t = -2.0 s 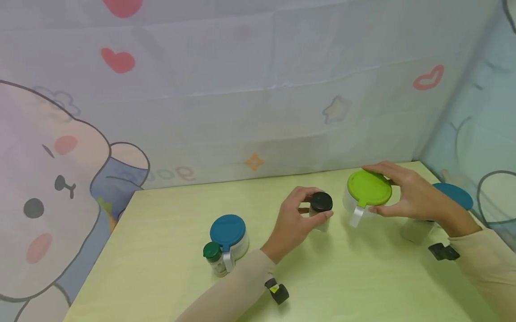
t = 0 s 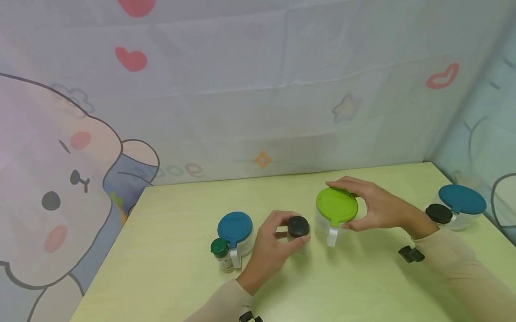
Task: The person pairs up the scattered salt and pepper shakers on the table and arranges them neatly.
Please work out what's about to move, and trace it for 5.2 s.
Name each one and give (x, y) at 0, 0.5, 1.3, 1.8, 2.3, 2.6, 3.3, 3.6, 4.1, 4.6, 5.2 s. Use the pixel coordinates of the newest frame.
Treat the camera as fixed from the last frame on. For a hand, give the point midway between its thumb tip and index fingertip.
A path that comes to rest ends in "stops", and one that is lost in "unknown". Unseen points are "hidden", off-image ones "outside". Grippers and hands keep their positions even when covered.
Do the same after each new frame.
white seasoning pot with lime-green lid: (335, 211) (325, 216) (313, 222) (308, 223) (302, 225) (300, 226) (295, 227) (292, 227) (290, 227) (288, 228) (286, 227)
black-capped shaker of dark pepper: (298, 235) (291, 242) (285, 249) (283, 252) (280, 253) (279, 253) (276, 254) stops
left hand: (300, 222) (294, 228) (288, 236) (286, 238) (284, 240) (282, 240) (279, 240) stops
right hand: (328, 203) (319, 208) (306, 213) unknown

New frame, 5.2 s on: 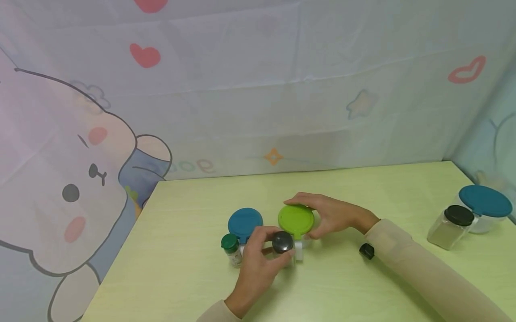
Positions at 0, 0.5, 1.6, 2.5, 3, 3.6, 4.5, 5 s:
left hand: (285, 237) (286, 237) (287, 234) (287, 233) (287, 233) (287, 232) (287, 226) (290, 220)
right hand: (291, 216) (291, 215) (291, 217) (291, 217) (291, 216) (291, 215) (294, 210) (299, 207)

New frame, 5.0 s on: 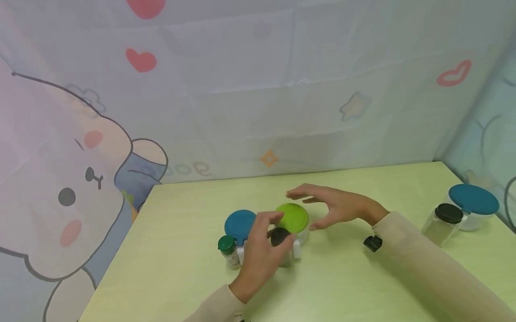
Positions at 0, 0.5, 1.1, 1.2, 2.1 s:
left hand: (286, 220) (288, 216) (292, 212) (294, 211) (311, 208)
right hand: (295, 207) (304, 205) (315, 203) (318, 202) (348, 197)

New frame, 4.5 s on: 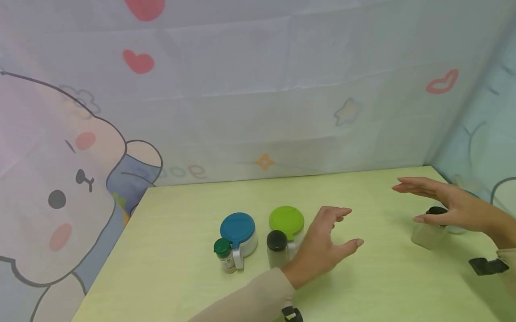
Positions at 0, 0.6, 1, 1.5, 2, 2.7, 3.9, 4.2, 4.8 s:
left hand: (349, 222) (365, 227) (373, 230) (380, 231) (385, 232) (395, 231) (411, 228) (413, 227) (414, 224)
right hand: (396, 197) (410, 199) (416, 200) (421, 200) (430, 202) (438, 202) (446, 203) (448, 202) (444, 198)

